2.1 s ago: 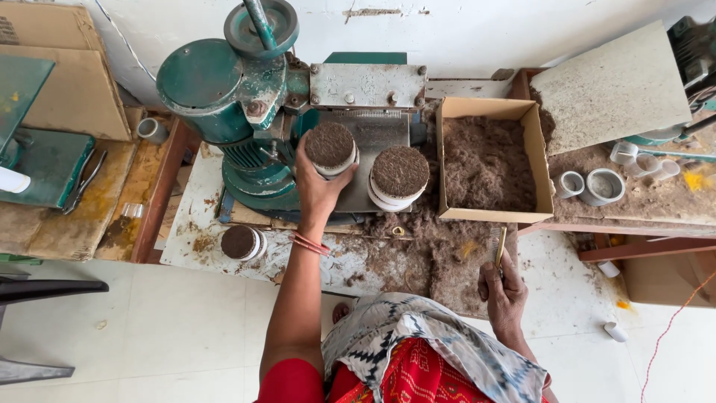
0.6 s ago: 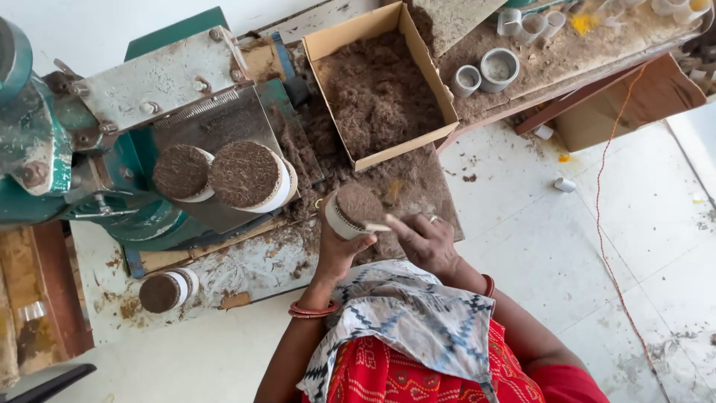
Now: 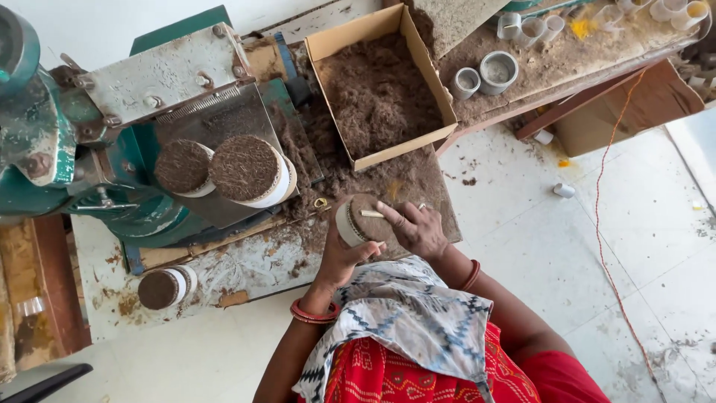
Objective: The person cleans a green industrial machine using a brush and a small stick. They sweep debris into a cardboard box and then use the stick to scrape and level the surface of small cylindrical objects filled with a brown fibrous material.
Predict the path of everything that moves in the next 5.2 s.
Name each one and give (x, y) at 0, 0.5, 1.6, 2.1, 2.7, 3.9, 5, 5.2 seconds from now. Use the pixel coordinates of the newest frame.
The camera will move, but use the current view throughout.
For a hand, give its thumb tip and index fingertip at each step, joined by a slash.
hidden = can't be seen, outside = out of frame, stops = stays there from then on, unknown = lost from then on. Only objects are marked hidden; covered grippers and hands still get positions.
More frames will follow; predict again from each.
large white-wrapped brown bristle bundle: (361, 221) (354, 215) (361, 215) (348, 211) (343, 212) (378, 237) (381, 233) (349, 213)
small pale comb-like stick: (374, 214) (370, 220) (364, 194) (361, 214) (356, 217) (365, 169) (369, 176) (365, 231)
left hand: (373, 246)/(352, 197) (365, 236)/(344, 191) (367, 239)/(351, 195) (357, 234)/(341, 192) (354, 231)/(338, 190) (365, 252)/(355, 200) (370, 258)/(363, 205) (351, 239)/(335, 198)
right hand: (390, 207)/(376, 191) (383, 216)/(372, 201) (388, 205)/(374, 184) (375, 216)/(364, 197) (372, 216)/(358, 198) (374, 202)/(372, 173) (378, 216)/(378, 181) (384, 232)/(374, 214)

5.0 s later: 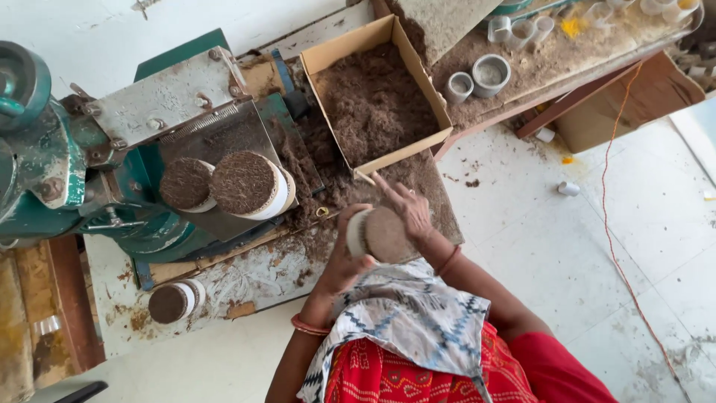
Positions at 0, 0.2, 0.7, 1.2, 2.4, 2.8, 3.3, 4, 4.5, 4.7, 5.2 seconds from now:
large white-wrapped brown bristle bundle: (378, 234) (346, 216) (345, 215) (346, 239) (234, 160) stops
medium white-wrapped brown bristle bundle: (188, 185) (188, 185) (188, 185) (188, 185) (213, 171) (334, 241) (355, 206) (357, 205) (352, 202) (385, 222) (390, 229)
small pale comb-like stick: (367, 178) (364, 233) (364, 232) (385, 182) (415, 195) (361, 212) (370, 222) (373, 213) (367, 218) (376, 173) (373, 177)
left hand: (369, 260)/(361, 208) (350, 241)/(333, 202) (347, 237)/(338, 203) (367, 275)/(323, 207) (249, 181)/(173, 168) (356, 265)/(308, 215) (365, 224)/(341, 191) (369, 225)/(347, 186) (362, 221)/(343, 185) (381, 239)/(368, 194) (380, 243)/(371, 196)
right hand: (378, 218)/(375, 183) (384, 233)/(373, 216) (385, 235)/(371, 218) (394, 202)/(390, 175) (413, 213)/(416, 189) (380, 225)/(368, 203) (396, 229)/(382, 207) (385, 215)/(377, 195) (384, 223)/(375, 201) (390, 199)/(381, 173) (383, 206)/(377, 176)

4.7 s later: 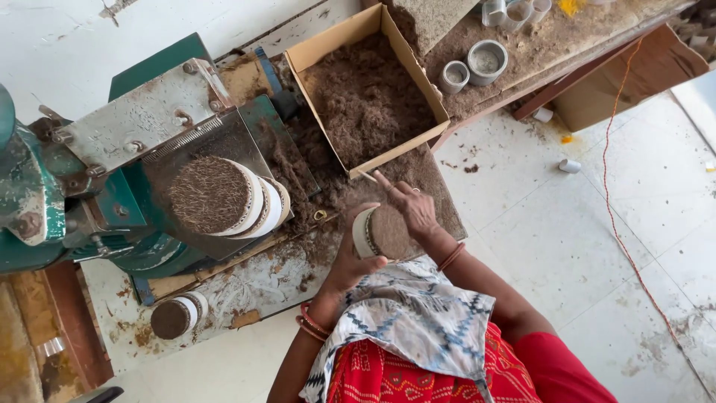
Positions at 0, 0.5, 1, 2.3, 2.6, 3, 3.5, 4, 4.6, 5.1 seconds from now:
medium white-wrapped brown bristle bundle: (381, 233) (385, 240) (347, 218) (346, 219) (341, 216) (339, 220) (338, 215) (353, 221) (362, 236) (354, 233)
small pale comb-like stick: (369, 177) (367, 182) (355, 211) (378, 195) (355, 222) (371, 226) (372, 211) (370, 197) (365, 167) (343, 183)
left hand: (378, 251)/(361, 203) (377, 256)/(366, 205) (357, 237)/(340, 198) (354, 241)/(339, 198) (349, 234)/(337, 197) (344, 243)/(328, 200) (346, 242)/(329, 199) (361, 249)/(348, 202) (349, 254)/(347, 208) (355, 251)/(349, 205)
right hand: (385, 203)/(374, 178) (379, 210)/(371, 181) (372, 216)/(360, 194) (391, 213)/(384, 189) (369, 234)/(358, 210) (379, 223)/(371, 200) (380, 219)/(374, 194) (383, 220)/(377, 193) (374, 197)/(367, 174) (370, 210)/(360, 183)

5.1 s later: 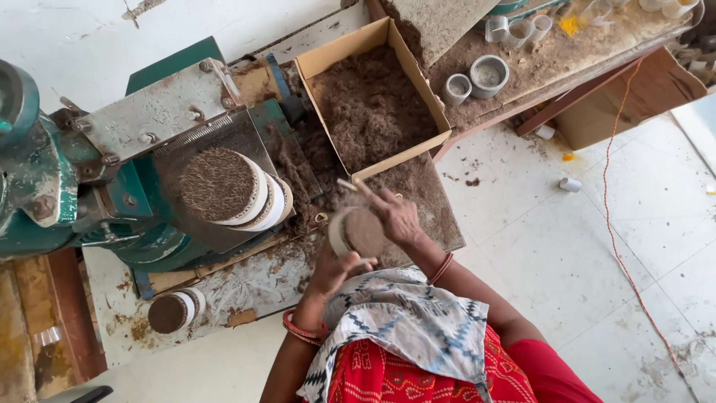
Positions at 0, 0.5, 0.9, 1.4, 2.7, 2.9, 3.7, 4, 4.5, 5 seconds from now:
medium white-wrapped brown bristle bundle: (357, 234) (363, 233) (344, 219) (340, 213) (199, 236) (184, 225) (191, 213) stops
small white-wrapped brown bristle bundle: (170, 312) (170, 312) (170, 312) (170, 312) (170, 312) (170, 312) (204, 284) (325, 243) (348, 219) (346, 215)
small pale comb-like stick: (348, 185) (352, 182) (361, 226) (359, 228) (425, 201) (415, 198) (402, 218) (343, 229) (364, 226) (382, 210)
left hand: (357, 248)/(352, 205) (364, 248)/(361, 210) (348, 235)/(339, 200) (347, 232)/(333, 199) (258, 232)/(188, 221) (247, 210)/(183, 210) (239, 282)/(193, 279) (337, 263)/(315, 220) (361, 233)/(343, 204) (360, 230)/(336, 198)
right hand: (373, 213)/(365, 185) (378, 213)/(369, 185) (377, 231)/(366, 212) (379, 235)/(366, 215) (422, 222)/(427, 199) (414, 222)/(418, 198) (401, 244)/(402, 223) (368, 247)/(354, 222) (385, 241)/(372, 218) (398, 218)/(390, 196)

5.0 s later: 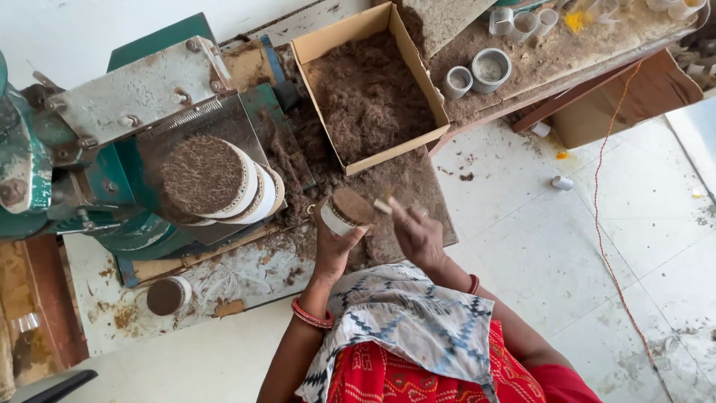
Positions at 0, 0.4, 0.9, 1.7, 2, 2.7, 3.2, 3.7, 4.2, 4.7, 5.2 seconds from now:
small white-wrapped brown bristle bundle: (347, 212) (366, 227) (363, 228) (343, 216) (363, 231) (340, 217) (330, 221) stops
small pale comb-like stick: (383, 206) (379, 180) (373, 176) (354, 215) (367, 170) (353, 228) (360, 216) (339, 213) (347, 232) (358, 232) (364, 224)
left hand: (361, 229)/(336, 191) (368, 249)/(354, 201) (360, 249)/(352, 199) (348, 233)/(334, 195) (357, 252)/(350, 202) (347, 235)/(332, 196) (338, 240)/(321, 199) (335, 235)/(329, 204) (334, 239)/(331, 206) (330, 238)/(319, 200) (334, 237)/(321, 195)
right hand: (398, 214)/(391, 191) (390, 205)/(386, 179) (385, 202)/(380, 178) (372, 225)/(361, 206) (381, 200)/(373, 172) (376, 229)/(366, 210) (373, 218)/(363, 198) (355, 222)/(342, 198) (369, 232)/(357, 216) (371, 226)/(364, 209) (375, 225)/(365, 204)

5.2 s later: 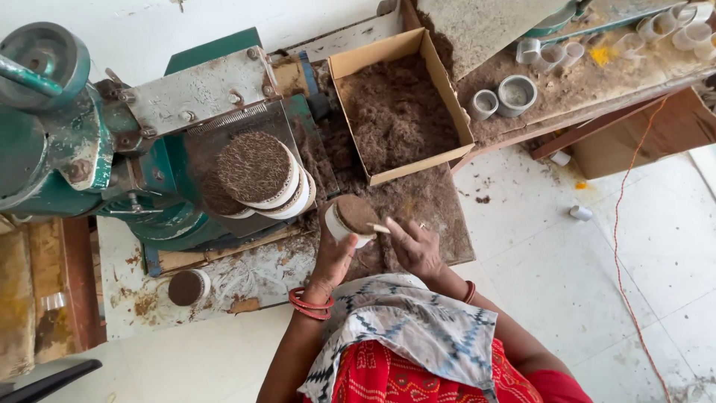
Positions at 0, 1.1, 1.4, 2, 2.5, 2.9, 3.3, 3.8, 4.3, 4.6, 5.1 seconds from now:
small white-wrapped brown bristle bundle: (352, 219) (358, 230) (365, 233) (358, 228) (358, 224) (345, 219) (347, 228) (352, 244) (333, 268) (304, 262) (308, 271)
small pale comb-like stick: (380, 228) (375, 194) (356, 189) (363, 211) (368, 215) (364, 234) (376, 214) (365, 210) (341, 215) (320, 269) (338, 229)
left hand: (353, 236)/(342, 197) (354, 247)/(352, 206) (362, 251)/(370, 218) (362, 248)/(362, 210) (355, 240)/(358, 207) (349, 237)/(339, 204) (343, 244)/(340, 210) (344, 256)/(341, 220) (324, 283)/(329, 243) (308, 277)/(310, 251) (303, 287)/(306, 248)
right hand: (391, 230)/(383, 209) (388, 216)/(382, 191) (382, 211)/(374, 188) (380, 218)/(368, 193) (381, 222)/(369, 199) (383, 233)/(374, 212) (390, 229)/(383, 204) (385, 228)/(372, 205) (356, 235)/(340, 214) (346, 267)/(326, 252) (357, 247)/(342, 226)

